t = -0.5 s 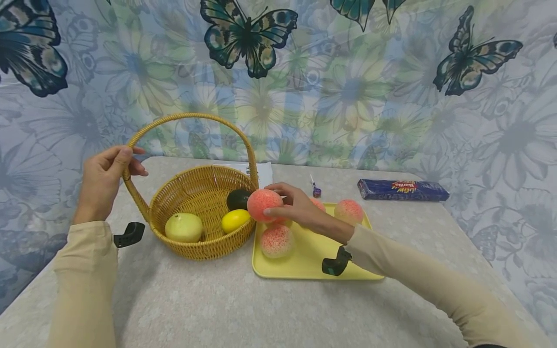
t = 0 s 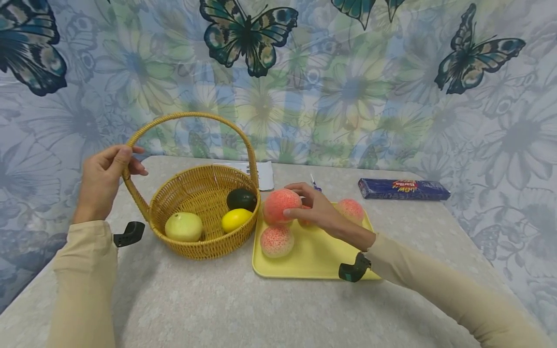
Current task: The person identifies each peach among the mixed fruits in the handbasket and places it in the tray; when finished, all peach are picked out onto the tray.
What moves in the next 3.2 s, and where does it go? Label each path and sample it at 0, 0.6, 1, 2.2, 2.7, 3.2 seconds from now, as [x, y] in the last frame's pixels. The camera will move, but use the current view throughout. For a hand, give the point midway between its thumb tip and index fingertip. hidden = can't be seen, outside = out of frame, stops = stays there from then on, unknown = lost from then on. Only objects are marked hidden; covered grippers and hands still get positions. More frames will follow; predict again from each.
pink-red peach: [282, 207] [308, 218] [314, 226] [318, 239] stops
yellow wicker basket with handle: [204, 206] [204, 205] [204, 208] [201, 220] stops
left hand: [131, 152] [129, 153] [126, 156] [118, 163] stops
right hand: [277, 200] [300, 213] [306, 220] [311, 235] stops

